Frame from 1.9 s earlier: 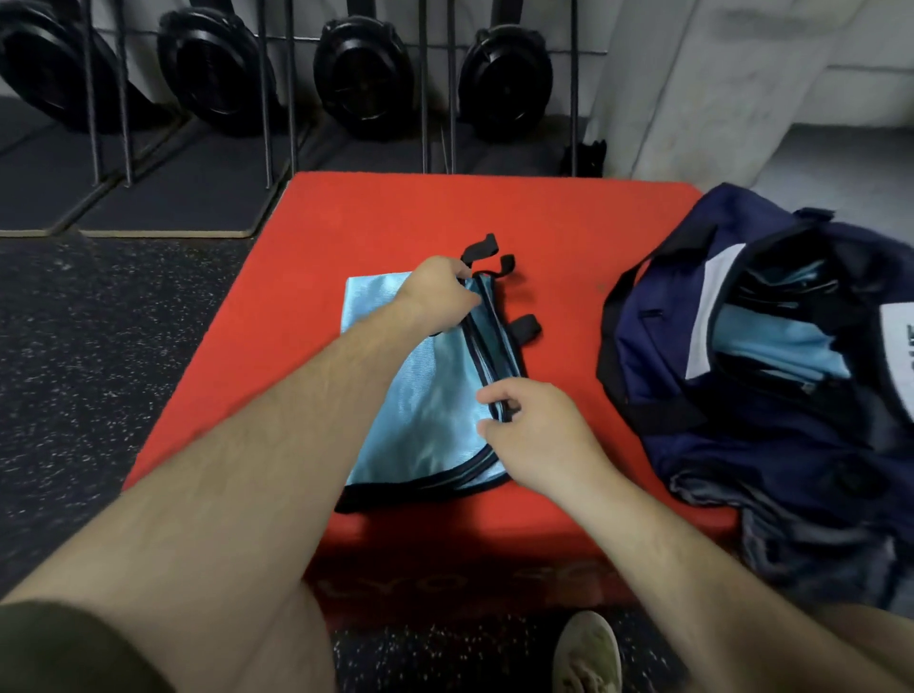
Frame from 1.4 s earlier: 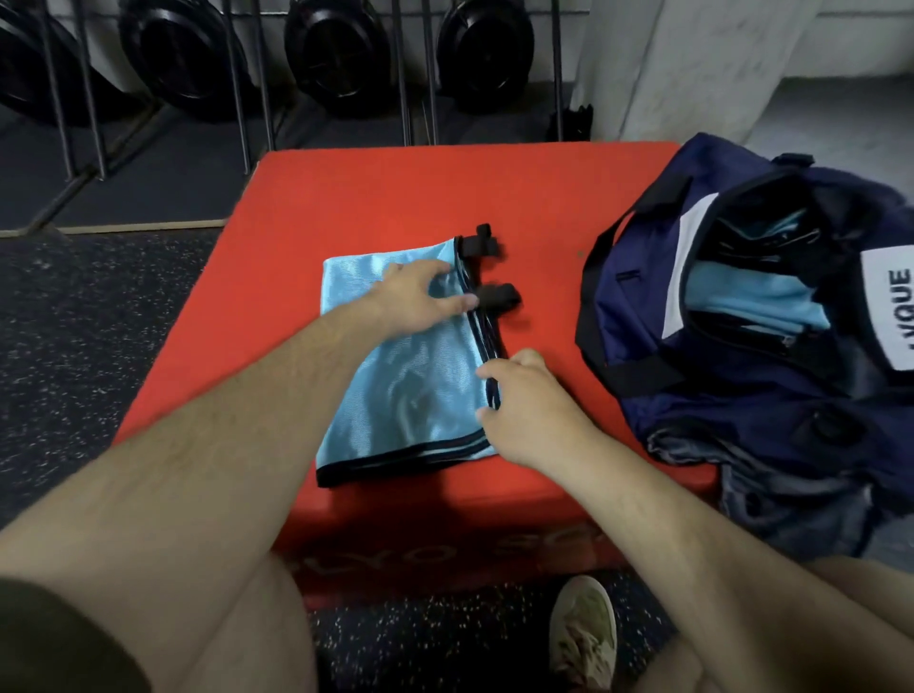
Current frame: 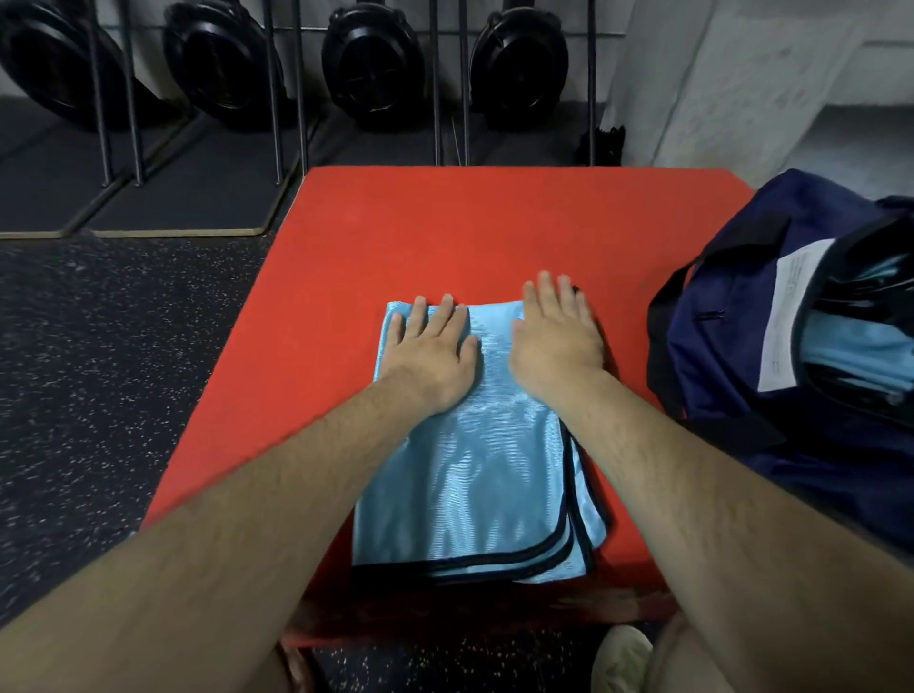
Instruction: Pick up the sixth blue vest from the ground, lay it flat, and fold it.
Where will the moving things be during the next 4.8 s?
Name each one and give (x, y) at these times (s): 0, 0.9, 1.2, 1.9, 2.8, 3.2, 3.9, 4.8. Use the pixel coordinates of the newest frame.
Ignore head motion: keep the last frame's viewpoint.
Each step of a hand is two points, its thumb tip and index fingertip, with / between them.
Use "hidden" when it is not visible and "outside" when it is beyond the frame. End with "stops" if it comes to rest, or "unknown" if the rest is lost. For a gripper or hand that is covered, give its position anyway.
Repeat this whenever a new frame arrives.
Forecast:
light blue vest with black trim: (478, 440) (472, 418) (474, 412) (469, 389) (468, 398) (471, 382) (477, 414) (493, 378)
left hand: (470, 333)/(460, 301) (469, 339)/(445, 305) (467, 338)/(459, 307) (472, 456)/(466, 395) (484, 492)/(472, 488) (448, 474)/(453, 439) (414, 378)/(397, 378) (484, 357)/(474, 332)
right hand: (520, 315)/(533, 277) (493, 346)/(498, 305) (488, 351)/(489, 313) (475, 441)/(472, 386) (496, 532)/(512, 480) (526, 455)/(528, 443) (542, 383)/(573, 381) (525, 313)/(522, 316)

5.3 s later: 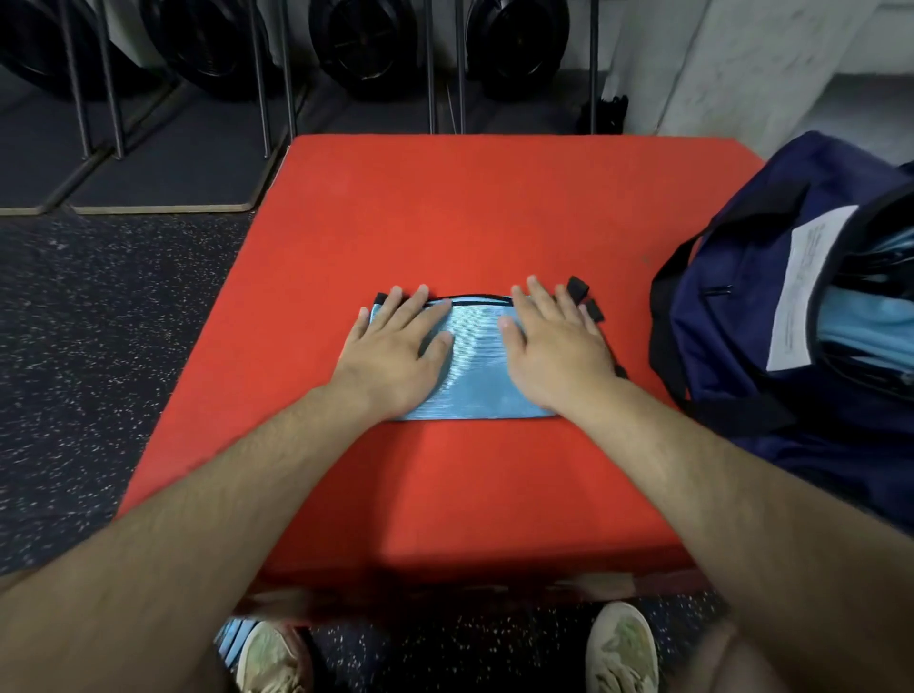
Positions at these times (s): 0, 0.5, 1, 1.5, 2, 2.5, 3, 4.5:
light blue vest with black trim: (476, 360) (464, 363) (453, 340) (454, 329) (462, 321) (473, 364) (478, 350) (477, 353)
left hand: (444, 332)/(448, 299) (440, 332)/(445, 300) (399, 323)/(425, 297) (437, 384)/(408, 353) (410, 376)/(423, 358) (432, 357)/(417, 354) (437, 292)/(420, 293) (482, 372)/(467, 329)
right hand: (508, 317)/(519, 285) (488, 341)/(484, 307) (435, 409)/(436, 384) (508, 400)/(476, 350) (517, 381)/(512, 354) (516, 353)/(529, 348) (519, 304)/(527, 322) (470, 385)/(479, 338)

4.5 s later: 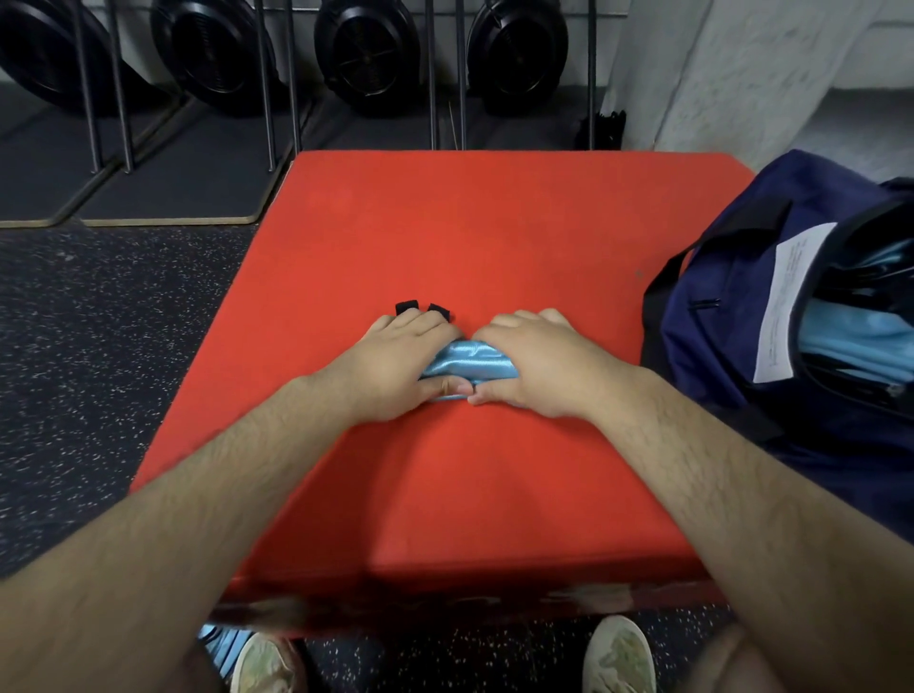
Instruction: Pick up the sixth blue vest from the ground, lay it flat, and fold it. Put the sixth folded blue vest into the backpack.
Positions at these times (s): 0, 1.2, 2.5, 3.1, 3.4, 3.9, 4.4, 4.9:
light blue vest with black trim: (470, 364) (461, 348) outside outside outside outside (870, 312) (895, 321)
left hand: (474, 383)/(461, 341) (436, 339)/(386, 277) (708, 212)/(748, 151) (839, 289)/(831, 267) (783, 264)/(798, 204) (779, 281)/(797, 219) (765, 288)/(794, 227) (787, 298)/(803, 240)
right hand: (462, 396)/(472, 350) (469, 325)/(482, 341) (786, 225)/(865, 130) outside (861, 272)/(913, 255) (824, 309)/(872, 318) (752, 302)/(813, 282) (820, 318)/(881, 311)

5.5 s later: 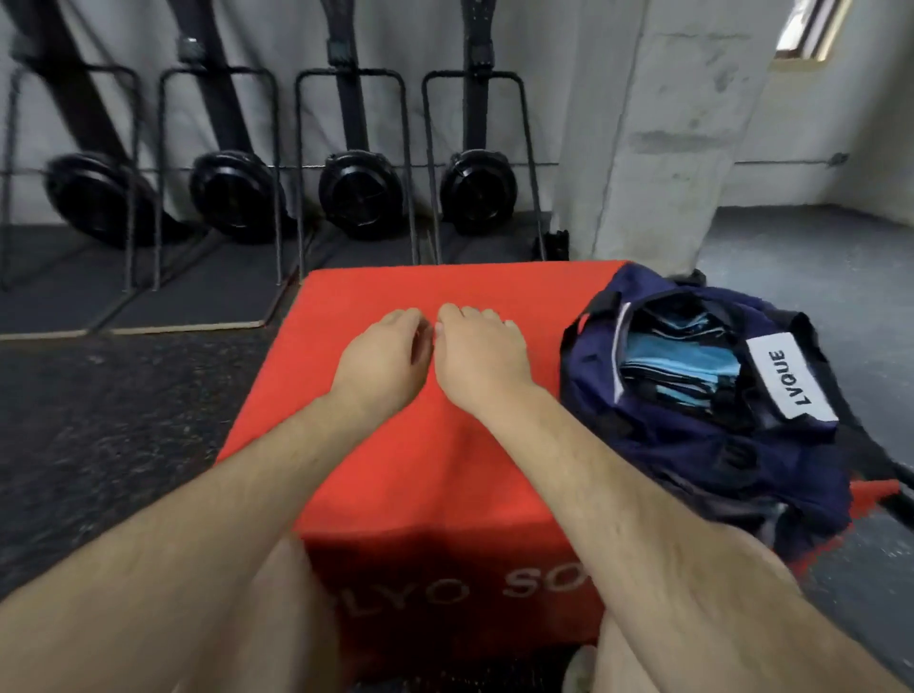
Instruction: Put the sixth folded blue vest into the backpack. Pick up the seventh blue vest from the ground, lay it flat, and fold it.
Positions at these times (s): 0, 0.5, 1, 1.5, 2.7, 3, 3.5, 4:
light blue vest with black trim: hidden (173, 665) (173, 665) (159, 662) (145, 322) (291, 254) (412, 353) (420, 387)
left hand: (429, 331)/(422, 340) (13, 500)/(14, 518) (88, 687)/outside outside (0, 177)/outside (190, 72)/(172, 72) (380, 239)/(375, 242) (394, 285)/(396, 291)
right hand: (443, 325)/(445, 319) (76, 501)/(56, 471) (118, 667)/(115, 644) (148, 677)/(145, 651) (123, 167)/(113, 163) (311, 92)/(322, 80) (446, 251)/(458, 261) (434, 291)/(431, 294)

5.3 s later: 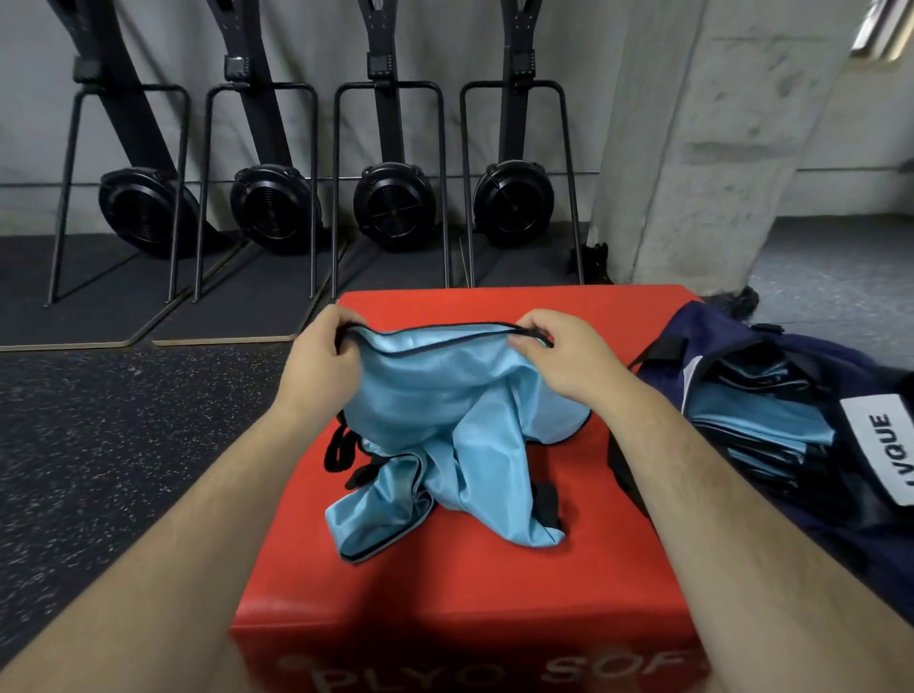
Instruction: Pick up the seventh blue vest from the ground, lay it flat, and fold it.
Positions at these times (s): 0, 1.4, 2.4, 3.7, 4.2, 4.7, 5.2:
light blue vest with black trim: (457, 421) (452, 390) (449, 311) (430, 268) (400, 238) (409, 308) (443, 281)
left hand: (348, 338)/(366, 326) (358, 264)/(343, 261) (306, 172)/(294, 156) (294, 221)/(277, 171) (177, 186)/(214, 188) (276, 287)/(223, 243) (313, 301)/(319, 272)
right hand: (511, 338)/(514, 348) (576, 261)/(544, 256) (556, 190)/(560, 157) (626, 195)/(595, 189) (626, 180)/(590, 194) (548, 274)/(585, 239) (578, 289)/(559, 262)

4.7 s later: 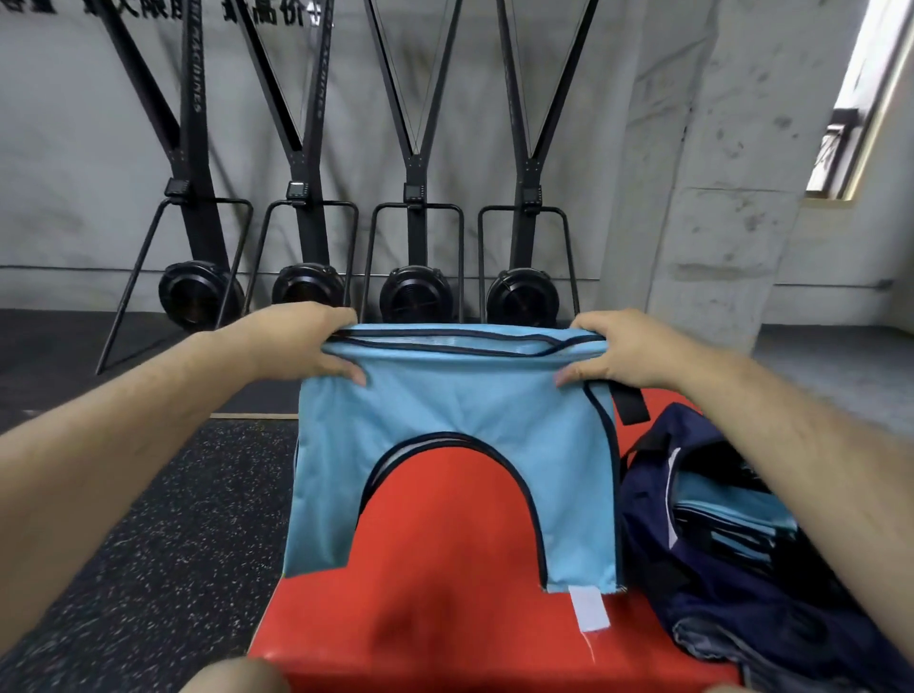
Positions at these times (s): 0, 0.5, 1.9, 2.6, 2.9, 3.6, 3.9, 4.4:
light blue vest with black trim: (457, 400) (471, 377) (471, 484) (470, 540) (471, 544) (464, 543) (467, 551) (476, 549)
left hand: (369, 382)/(337, 351) (369, 389)/(376, 367) (397, 554)/(400, 537) (385, 638)/(388, 624) (407, 649)/(403, 648) (429, 662)/(429, 642) (412, 656)/(424, 636) (379, 608)/(381, 606)
right hand: (553, 382)/(579, 359) (577, 389)/(562, 368) (559, 546)/(558, 541) (584, 641)/(580, 634) (578, 642)/(603, 656) (462, 658)/(464, 652) (476, 649)/(495, 645) (391, 664)/(408, 639)

